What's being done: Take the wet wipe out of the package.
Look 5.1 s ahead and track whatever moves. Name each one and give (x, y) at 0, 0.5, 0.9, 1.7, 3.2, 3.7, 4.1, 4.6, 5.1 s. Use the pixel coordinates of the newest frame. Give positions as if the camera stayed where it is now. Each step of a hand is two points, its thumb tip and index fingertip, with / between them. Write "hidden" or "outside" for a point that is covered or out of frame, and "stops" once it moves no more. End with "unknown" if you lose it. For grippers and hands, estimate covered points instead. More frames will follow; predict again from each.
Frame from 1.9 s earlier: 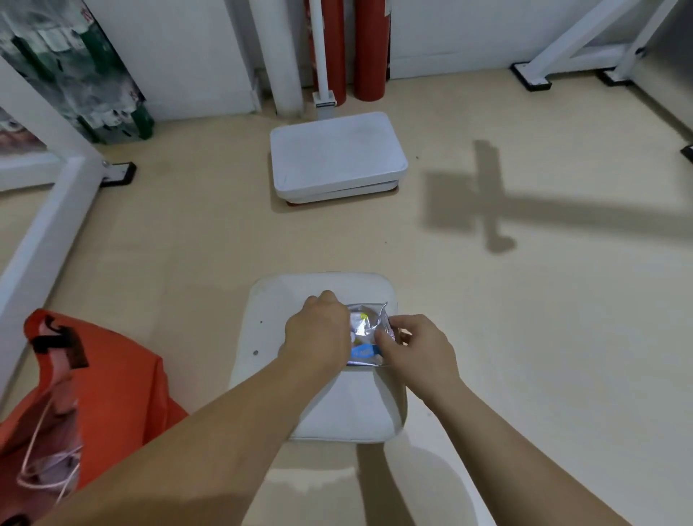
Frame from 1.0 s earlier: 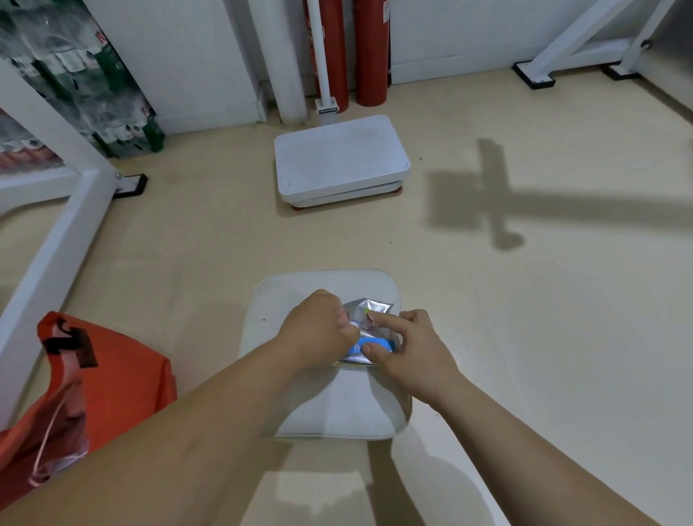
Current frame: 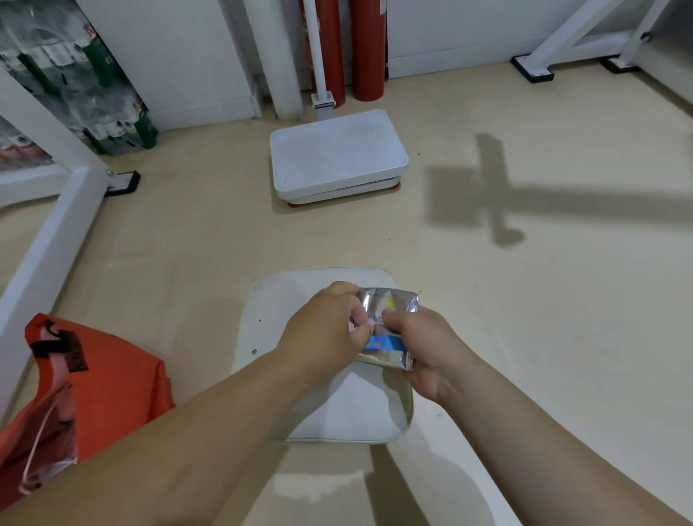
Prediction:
silver and blue wet wipe packet: (379, 326) (381, 319) (383, 322) (377, 321) (374, 318) (376, 318) (377, 319) (362, 324) (350, 311)
white wet wipe: hidden hidden hidden hidden hidden (349, 306) (357, 299) (338, 266) (308, 303)
left hand: (365, 323)/(365, 329) (364, 321)/(360, 337) (364, 319)/(344, 337) (364, 318)/(360, 320) (356, 322)/(356, 321) (336, 299)/(337, 302) (359, 308)/(356, 299) (332, 237)/(330, 245) (302, 242)/(299, 253)
right hand: (385, 323)/(369, 312) (387, 306)/(365, 304) (398, 303)/(380, 297) (386, 303)/(367, 295) (371, 319)/(357, 293) (391, 315)/(381, 306) (369, 320)/(366, 301) (363, 326)/(364, 311) (334, 312)/(353, 294)

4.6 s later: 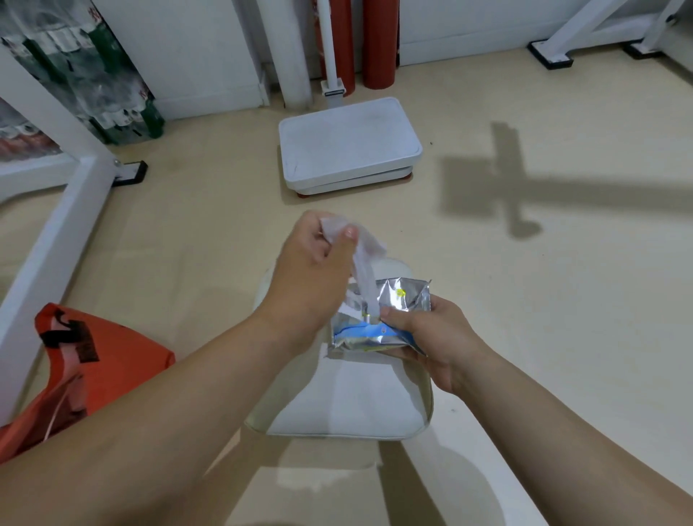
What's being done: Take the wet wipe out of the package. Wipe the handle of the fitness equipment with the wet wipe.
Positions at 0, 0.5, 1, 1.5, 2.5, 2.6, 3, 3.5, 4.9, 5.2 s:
silver and blue wet wipe packet: (381, 317) (370, 303) (378, 317) stops
white wet wipe: (360, 256) (327, 294) (456, 254) hidden hidden hidden hidden hidden hidden hidden
left hand: (353, 225)/(351, 234) (321, 231)/(317, 243) (446, 220)/(438, 214) unknown
right hand: (381, 319)/(382, 304) (352, 305)/(371, 286) (474, 227)/(461, 234) unknown

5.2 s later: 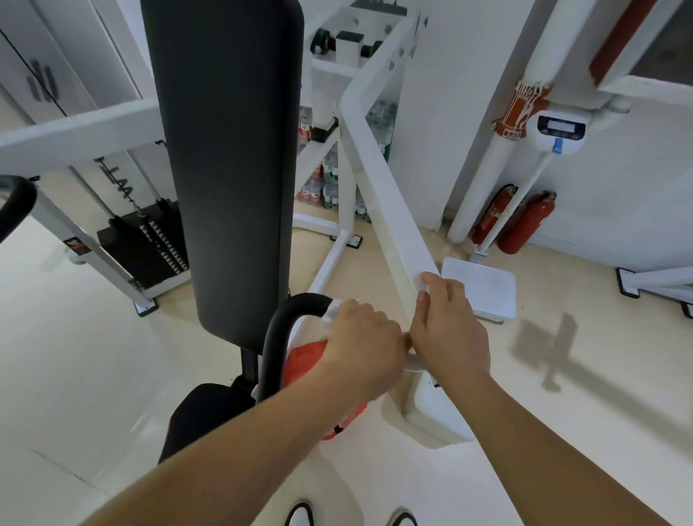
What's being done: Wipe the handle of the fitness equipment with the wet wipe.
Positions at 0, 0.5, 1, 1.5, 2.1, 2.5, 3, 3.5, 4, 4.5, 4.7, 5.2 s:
white wet wipe: (336, 311) (339, 306) (343, 314) (338, 309) (341, 298) (277, 396) (291, 432) (290, 428) (245, 358) (330, 300) (323, 303) (271, 305)
left hand: (392, 343)/(375, 346) (385, 352)/(375, 345) (384, 365)/(376, 349) (381, 356)/(372, 343) (333, 290)/(326, 291) (263, 383)/(281, 393) (265, 391)/(294, 417) (264, 385)/(285, 403) (261, 350)/(278, 375) (381, 348)/(370, 336) (368, 348)/(371, 327) (281, 322)/(284, 329)
right hand: (425, 295)/(427, 279) (425, 294)/(427, 278) (425, 293)/(428, 277) (424, 293)/(427, 278) (396, 312)/(397, 318) (397, 303)/(408, 320) (394, 302)/(407, 321) (398, 308)/(409, 323) (399, 306)/(409, 323) (405, 294)/(403, 303) (407, 296)/(403, 306) (403, 300)/(412, 311)

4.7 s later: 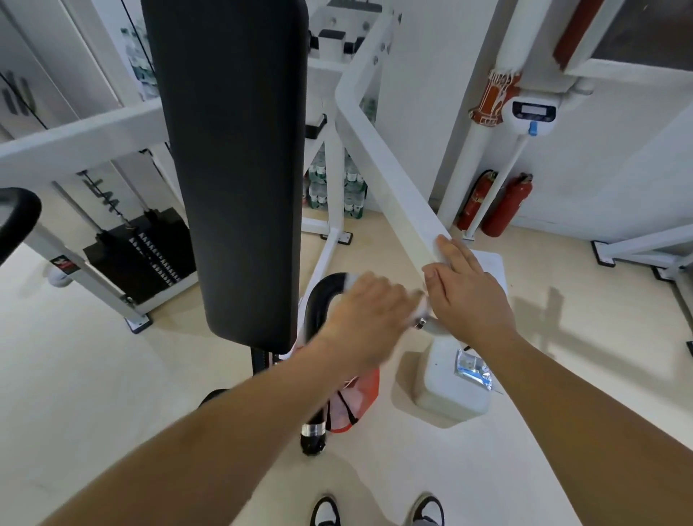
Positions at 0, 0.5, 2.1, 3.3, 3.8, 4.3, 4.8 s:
white wet wipe: (353, 283) (307, 287) (403, 303) (419, 343) (320, 303) (394, 420) (377, 296)
left hand: (403, 319)/(401, 300) (319, 302)/(319, 310) (424, 319)/(417, 304) (427, 349)/(424, 342) (327, 340)/(332, 294) (374, 383)/(368, 378) (425, 348)/(419, 298)
right hand: (433, 268)/(427, 279) (429, 272)/(435, 284) (426, 276)/(430, 290) (429, 274)/(427, 286) (422, 288)/(421, 293) (428, 281)/(419, 283) (451, 262)/(442, 261)

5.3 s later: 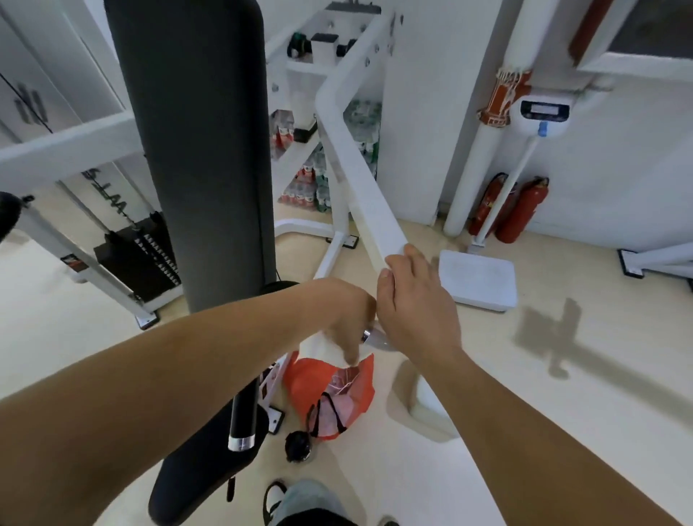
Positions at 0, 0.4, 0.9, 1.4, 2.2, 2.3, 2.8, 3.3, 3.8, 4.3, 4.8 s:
white wet wipe: (327, 348) (335, 300) (298, 302) (300, 300) (315, 299) (304, 285) (228, 383) (262, 332) (270, 409) (215, 525) outside
left hand: (354, 354)/(348, 333) (324, 366)/(348, 319) (350, 323)/(354, 324) (341, 319)/(353, 317) (307, 308)/(317, 289) (303, 287)/(307, 293) (226, 418)/(242, 433) (244, 324)/(258, 334) (229, 387)/(265, 400) (201, 472)/(226, 477) outside
right hand: (390, 272)/(391, 267) (387, 272)/(391, 264) (386, 273)/(391, 266) (389, 278)/(393, 263) (370, 293)/(382, 271) (362, 297)/(369, 288) (360, 296)/(373, 296) (364, 289)/(377, 297) (366, 286)/(377, 297) (295, 371)/(296, 356) outside

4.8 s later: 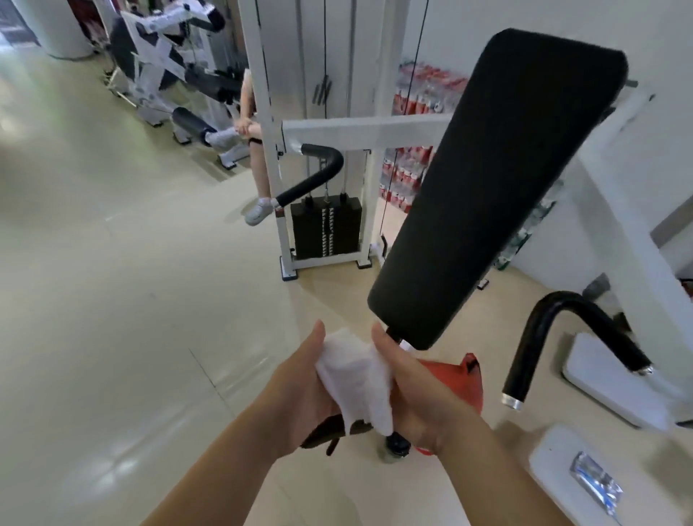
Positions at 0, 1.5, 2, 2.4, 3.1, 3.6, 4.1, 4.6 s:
white wet wipe: (355, 377) (343, 127) (328, 161) (341, 158) (335, 158) (335, 157) (311, 155) (308, 154)
left hand: (320, 323)/(351, 346) (325, 126)/(328, 129) (317, 128)/(317, 129) (314, 125)/(314, 125) stops
right hand: (356, 334)/(335, 363) (336, 129)/(328, 140) (307, 139)/(313, 157) (317, 141)/(326, 160) (318, 137)/(322, 156) (311, 144)/(317, 157) (313, 162)/(317, 153) (309, 162)/(311, 158)

